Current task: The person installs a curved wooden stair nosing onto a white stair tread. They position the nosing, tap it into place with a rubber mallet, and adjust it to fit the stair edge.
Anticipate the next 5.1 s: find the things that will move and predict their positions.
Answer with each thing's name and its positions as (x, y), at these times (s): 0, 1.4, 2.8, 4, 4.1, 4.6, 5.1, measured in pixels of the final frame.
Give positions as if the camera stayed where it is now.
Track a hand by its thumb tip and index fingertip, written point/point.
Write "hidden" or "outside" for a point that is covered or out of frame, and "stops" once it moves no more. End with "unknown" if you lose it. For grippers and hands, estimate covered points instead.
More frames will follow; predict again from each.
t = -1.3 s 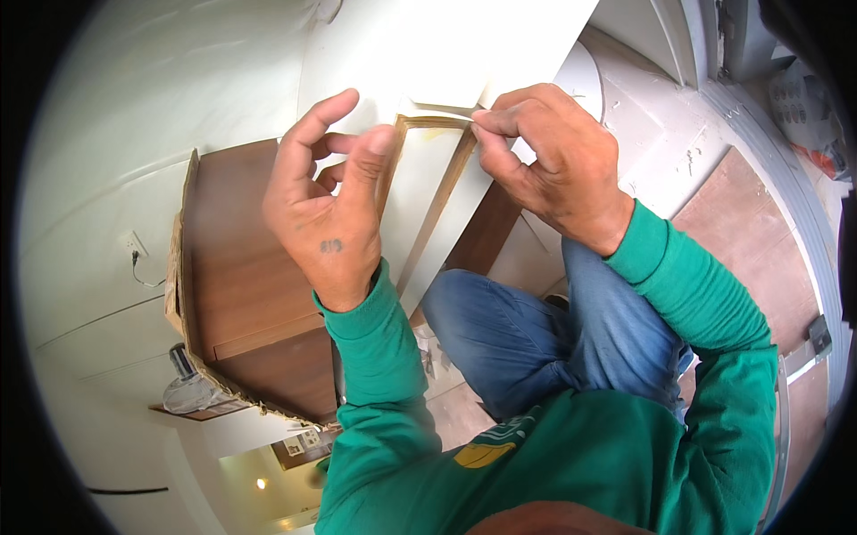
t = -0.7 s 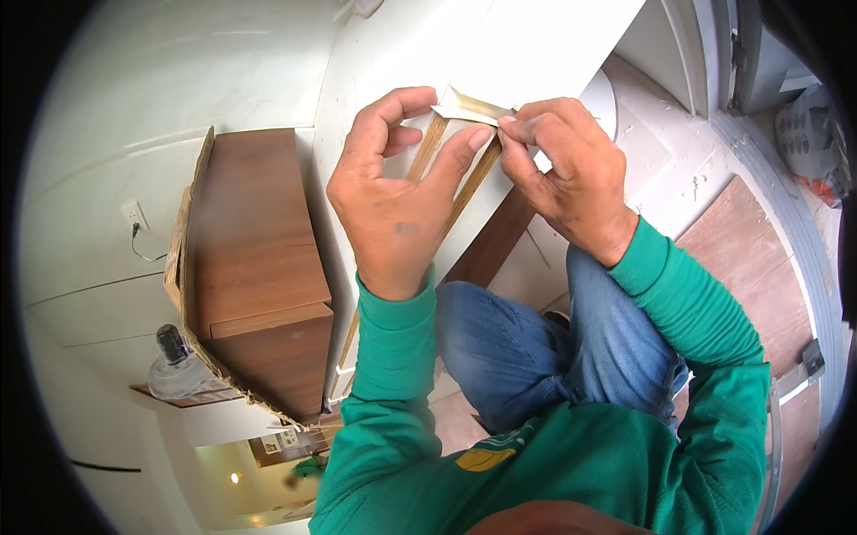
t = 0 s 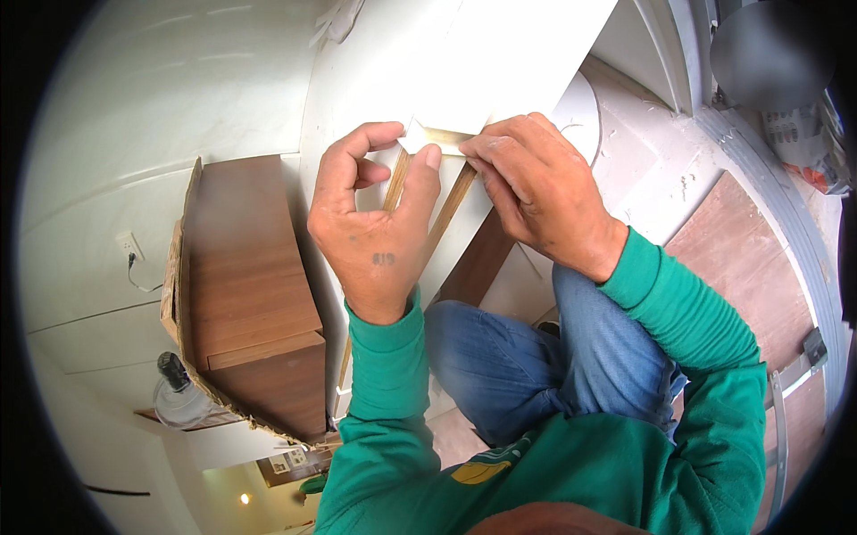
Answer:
left hand: (430, 149)/(397, 133) (423, 161)/(421, 142) (451, 234)/(325, 177) (562, 196)/(544, 179) (576, 171)/(552, 155) (584, 160)/(568, 155) (612, 192)/(610, 186)
right hand: (488, 167)/(476, 147) (491, 170)/(481, 155) (510, 196)/(459, 136) (452, 126)/(468, 113) (545, 117)/(560, 105) (679, 118)/(687, 102) (608, 189)/(623, 187)

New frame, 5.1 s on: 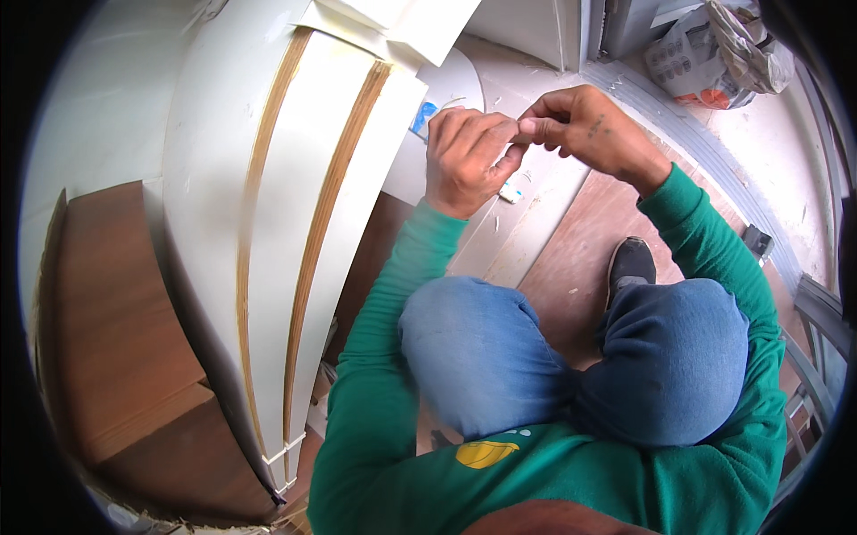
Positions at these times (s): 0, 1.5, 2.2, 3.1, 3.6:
white laminate strip: (516, 138) (398, 92) (390, 87) (387, 88) (374, 99)
left hand: (517, 141)/(518, 130) (400, 115)/(252, 11) (388, 106)/(245, 24) (382, 101)/(248, 30) (395, 104)/(257, 30)
right hand: (518, 131)/(529, 133) (432, 115)/(444, 92) (435, 129)/(416, 87) (431, 131)/(409, 87) (426, 125)/(406, 85)

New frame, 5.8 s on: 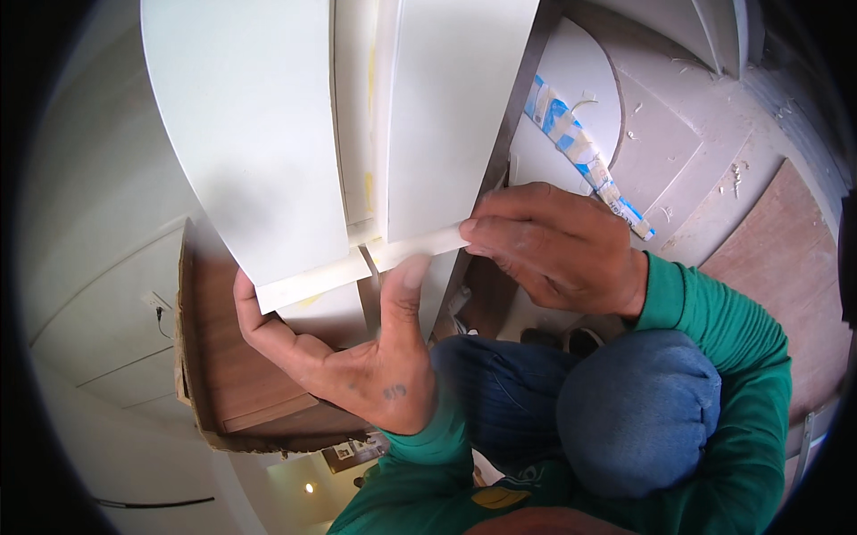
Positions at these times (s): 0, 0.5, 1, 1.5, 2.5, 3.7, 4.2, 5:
white laminate strip: (418, 247) (416, 244) (416, 241) (411, 229) (412, 260) stops
left hand: (410, 244)/(254, 255) (408, 246)/(254, 257) (414, 243)/(265, 243) (418, 299)/(252, 297) (491, 366)/(494, 361) (529, 347)/(521, 349) (512, 348)/(504, 349) (595, 276)/(594, 250)
right hand: (487, 248)/(469, 230) (488, 241)/(466, 229) (488, 248)/(465, 228) (494, 264)/(440, 212) (543, 243)/(456, 144) (607, 240)/(569, 166) (659, 237)/(638, 201) (634, 248)/(620, 230)

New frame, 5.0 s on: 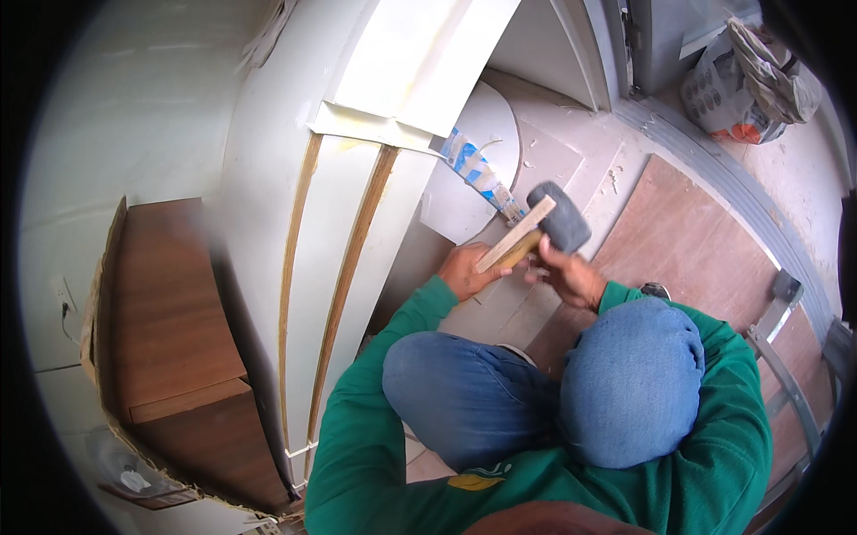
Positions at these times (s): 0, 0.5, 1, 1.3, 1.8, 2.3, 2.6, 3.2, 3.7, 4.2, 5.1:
rubber mallet with wooden handle: (549, 226) (570, 169) (550, 176) (541, 166) (554, 183) (543, 170) (544, 169) (552, 169) (529, 167) (551, 175) (627, 192)
plywood block: (516, 234) (512, 230) (581, 248) (572, 180) (496, 162) (492, 161) (469, 155) (466, 157) (466, 154) (470, 151) (465, 165)
left hand: (508, 275)/(503, 257) (486, 294)/(489, 290) (535, 263)/(533, 229) (600, 201)/(581, 183) (555, 181)/(521, 178) (540, 173)/(513, 175) (520, 165)/(500, 169) (511, 160)/(497, 159) (504, 152)/(487, 152) (504, 150)/(490, 152) (502, 154)/(491, 160)
right hand: (539, 241)/(524, 238) (570, 198)/(571, 188) (561, 199)/(563, 178) (556, 205)/(553, 189) (579, 219)/(584, 171) (530, 204)/(530, 189) (525, 199)/(524, 181) (529, 196)/(527, 179) (528, 188)/(530, 154) (524, 231)/(550, 218) (597, 225)/(578, 212)

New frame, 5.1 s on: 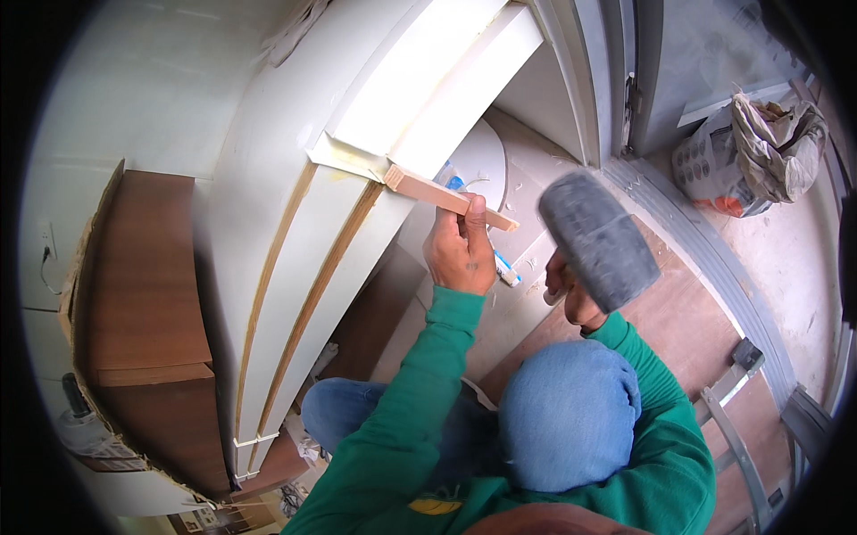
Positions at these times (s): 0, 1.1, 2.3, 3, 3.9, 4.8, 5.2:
rubber mallet with wooden handle: (596, 250) (527, 218) (547, 209) (507, 211) (576, 215) (659, 213) (652, 207)
plywood block: (449, 199) (438, 185) (453, 190) (428, 165) (446, 202) (487, 233) (494, 234)
left hand: (485, 196)/(474, 199) (488, 214)/(475, 199) (491, 202)/(478, 201) (492, 206)/(480, 204) (478, 205)/(469, 188) (504, 239)/(495, 208) (520, 238)/(509, 216)
right hand: (563, 276)/(549, 260) (507, 272)/(496, 237) (526, 250)/(515, 247) (518, 252)/(501, 229) (563, 248)/(543, 243) (657, 233)/(628, 244) (634, 224)/(631, 246)

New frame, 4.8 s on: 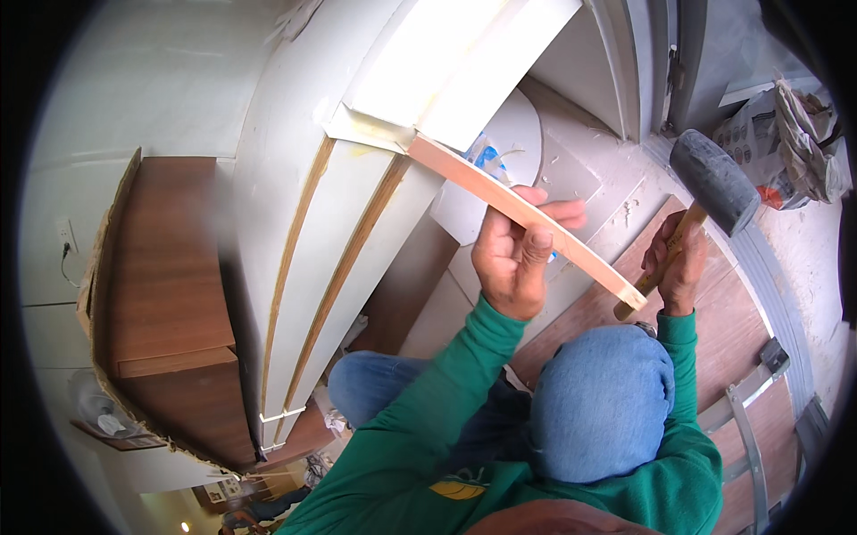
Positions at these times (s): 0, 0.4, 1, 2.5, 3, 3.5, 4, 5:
rubber mallet with wooden handle: (702, 201) (694, 192) (665, 185) (627, 182) (631, 184) (642, 218) (574, 199) (647, 181)
plywood block: (522, 214) (529, 212) (496, 186) (492, 174) (492, 172) (492, 175) (468, 147) (492, 173)
left hand: (541, 222)/(531, 187) (557, 218)/(545, 194) (537, 191)/(501, 179) (546, 174)/(509, 172) (539, 170)/(521, 171) (526, 159)/(512, 169) (520, 173)/(507, 175) (527, 171)/(510, 161)
right hand: (698, 220)/(667, 229) (673, 207)/(668, 231) (647, 208)/(652, 231) (614, 215)/(627, 233) (616, 217)/(629, 233) (622, 250)/(610, 229) (566, 244)/(543, 220) (644, 219)/(600, 212)

